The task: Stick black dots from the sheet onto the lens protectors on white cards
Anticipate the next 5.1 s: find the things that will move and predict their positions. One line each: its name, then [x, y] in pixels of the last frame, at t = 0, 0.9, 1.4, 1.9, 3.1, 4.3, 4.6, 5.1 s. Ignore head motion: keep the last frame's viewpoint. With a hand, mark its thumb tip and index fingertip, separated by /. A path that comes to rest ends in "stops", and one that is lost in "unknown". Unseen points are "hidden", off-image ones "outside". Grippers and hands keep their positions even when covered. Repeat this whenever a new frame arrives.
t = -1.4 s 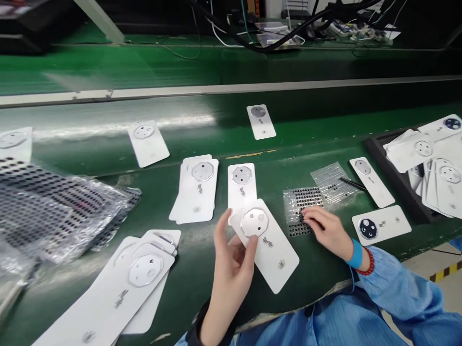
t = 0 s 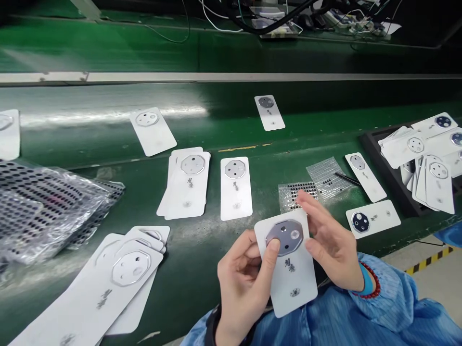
white card with lens protector: [287, 262] [286, 255] [289, 259] [292, 257] [284, 269] [446, 187] [437, 185] [437, 185]
white card with lens protector: [269, 112] [269, 112] [269, 112] [269, 112] [269, 112] [269, 112] [316, 92] [263, 160]
left hand: [279, 239]/[278, 241] [278, 237]/[277, 247] [275, 236]/[281, 228] [275, 242]/[276, 224] [284, 266]/[276, 264] unknown
right hand: [306, 245]/[304, 209] [289, 243]/[289, 209] [292, 239]/[293, 203] [296, 243]/[298, 202] [314, 257]/[316, 231] [388, 155]/[402, 146] [309, 109]/[313, 106] [285, 168]/[286, 162]

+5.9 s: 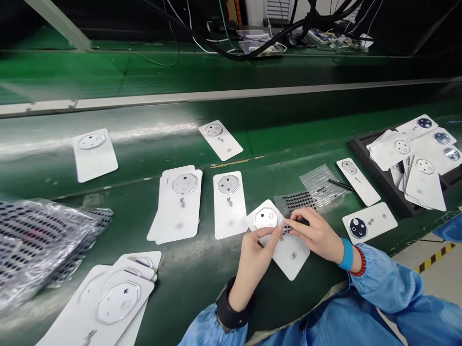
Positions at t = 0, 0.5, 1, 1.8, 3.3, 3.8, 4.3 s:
white card with lens protector: [280, 240] [282, 243] [282, 243] [277, 254] [246, 262] [297, 262] [276, 258]
clear sheet of black dots: [297, 211] [291, 213] [292, 211] [289, 204] [295, 208] [282, 213] [285, 212]
left hand: [284, 228]/[287, 232] [284, 229]/[289, 239] [275, 228]/[274, 225] [275, 252]/[275, 239] [246, 239]/[224, 220] [287, 235]/[293, 241] [272, 242]/[269, 231]
right hand: [292, 230]/[282, 224] [285, 232]/[280, 235] [288, 232]/[285, 236] [289, 240]/[276, 244] [300, 226]/[294, 221] [295, 235]/[288, 235] [292, 225]/[291, 234]

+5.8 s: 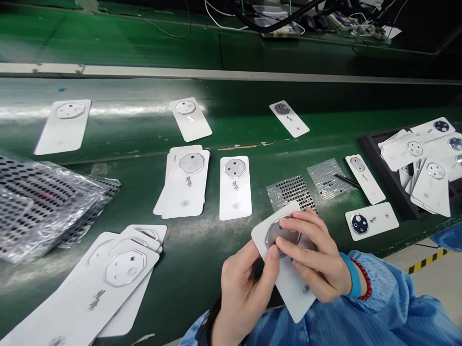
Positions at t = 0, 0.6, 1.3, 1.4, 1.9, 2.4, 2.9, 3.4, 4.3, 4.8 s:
white card with lens protector: [289, 260] [290, 255] [289, 264] [290, 266] [291, 248] [427, 188] [433, 190] stops
white card with lens protector: [289, 118] [289, 118] [289, 118] [289, 118] [289, 118] [289, 118] [317, 111] [323, 118] [328, 105] [241, 198]
clear sheet of black dots: [291, 196] [291, 196] [291, 196] [291, 196] [291, 196] [291, 196] [291, 196] [291, 196] [291, 196] [294, 209]
left hand: [274, 247]/[283, 250] [275, 248]/[284, 244] [277, 254]/[284, 264] [276, 255]/[282, 269] [283, 220]/[280, 231] [271, 188]/[265, 180] [265, 196]/[266, 190] [260, 194]/[263, 186] [263, 196]/[264, 190] [241, 191]/[212, 169]
right hand: [302, 260]/[276, 246] [290, 249]/[297, 223] [293, 256]/[298, 232] [291, 259]/[296, 234] [299, 240]/[302, 199] [432, 166]/[438, 161] [318, 125]/[322, 121] [323, 118]/[326, 116] [328, 109]/[329, 108] [276, 225]/[273, 203]

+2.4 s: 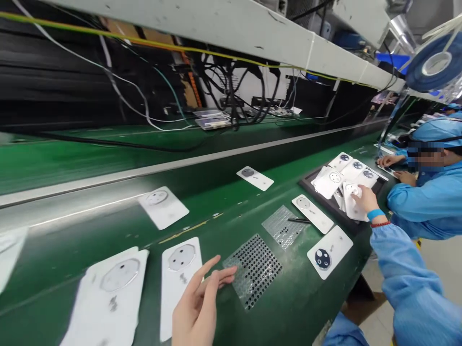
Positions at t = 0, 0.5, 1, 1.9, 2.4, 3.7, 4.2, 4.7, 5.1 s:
white card with lens protector: [255, 178] [258, 178] [267, 175] [266, 168] [190, 292] [236, 304] [222, 305] [232, 307] [235, 310]
clear sheet of black dots: [253, 270] [253, 270] [253, 270] [253, 270] [253, 270] [247, 289] [255, 280] [255, 268] [255, 268]
left hand: [217, 268]/[217, 259] [217, 279]/[220, 270] [212, 279]/[217, 266] [216, 279]/[219, 270] [186, 287]/[148, 276] [239, 285]/[250, 283] [232, 287]/[233, 288] [235, 301]/[229, 281] [237, 305]/[230, 284]
right hand: [347, 186]/[349, 181] [265, 181]/[268, 176] [268, 174]/[270, 171] [267, 168]/[268, 166] [239, 308]/[232, 280] [250, 285]/[240, 293] [254, 283]/[250, 289] [238, 283]/[228, 291] [244, 288]/[230, 294]

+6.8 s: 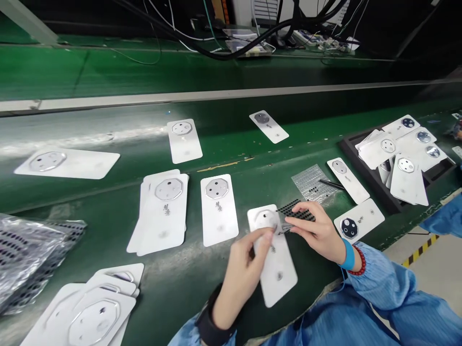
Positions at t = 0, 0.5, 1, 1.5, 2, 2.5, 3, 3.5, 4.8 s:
white card with lens protector: [272, 255] [272, 255] [272, 255] [244, 242] [268, 260] [267, 260] [273, 252] [271, 256] [271, 261]
clear sheet of black dots: [292, 216] [281, 230] [282, 228] [284, 221] [284, 216] stops
left hand: [271, 233]/[276, 233] [280, 233]/[287, 241] [279, 228]/[283, 245] [240, 230]/[206, 206] [267, 246]/[267, 241] [269, 250]/[270, 244] [272, 253]/[269, 270] [263, 257]/[267, 276] [261, 259]/[262, 287]
right hand: [293, 226]/[284, 221] [288, 230]/[279, 234] [283, 237]/[277, 237] [295, 220]/[289, 224] [273, 231]/[258, 237] [272, 232]/[261, 238] [275, 240]/[268, 201] [273, 242]/[264, 218] [272, 247]/[262, 243]

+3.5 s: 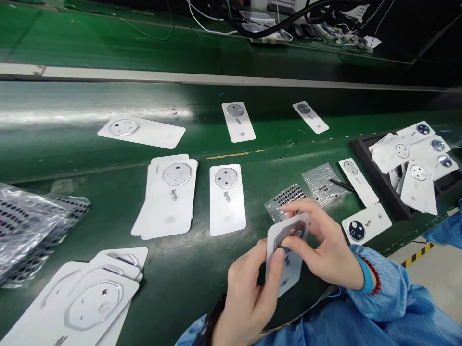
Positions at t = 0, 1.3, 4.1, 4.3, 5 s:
white card with lens protector: [310, 116] [310, 116] hidden [336, 127] [336, 115]
left hand: [276, 254]/[280, 274] [275, 256]/[276, 286] [271, 218]/[274, 211] [270, 215]/[273, 209] unknown
right hand: [288, 240]/[282, 214] [286, 244]/[279, 240] unknown

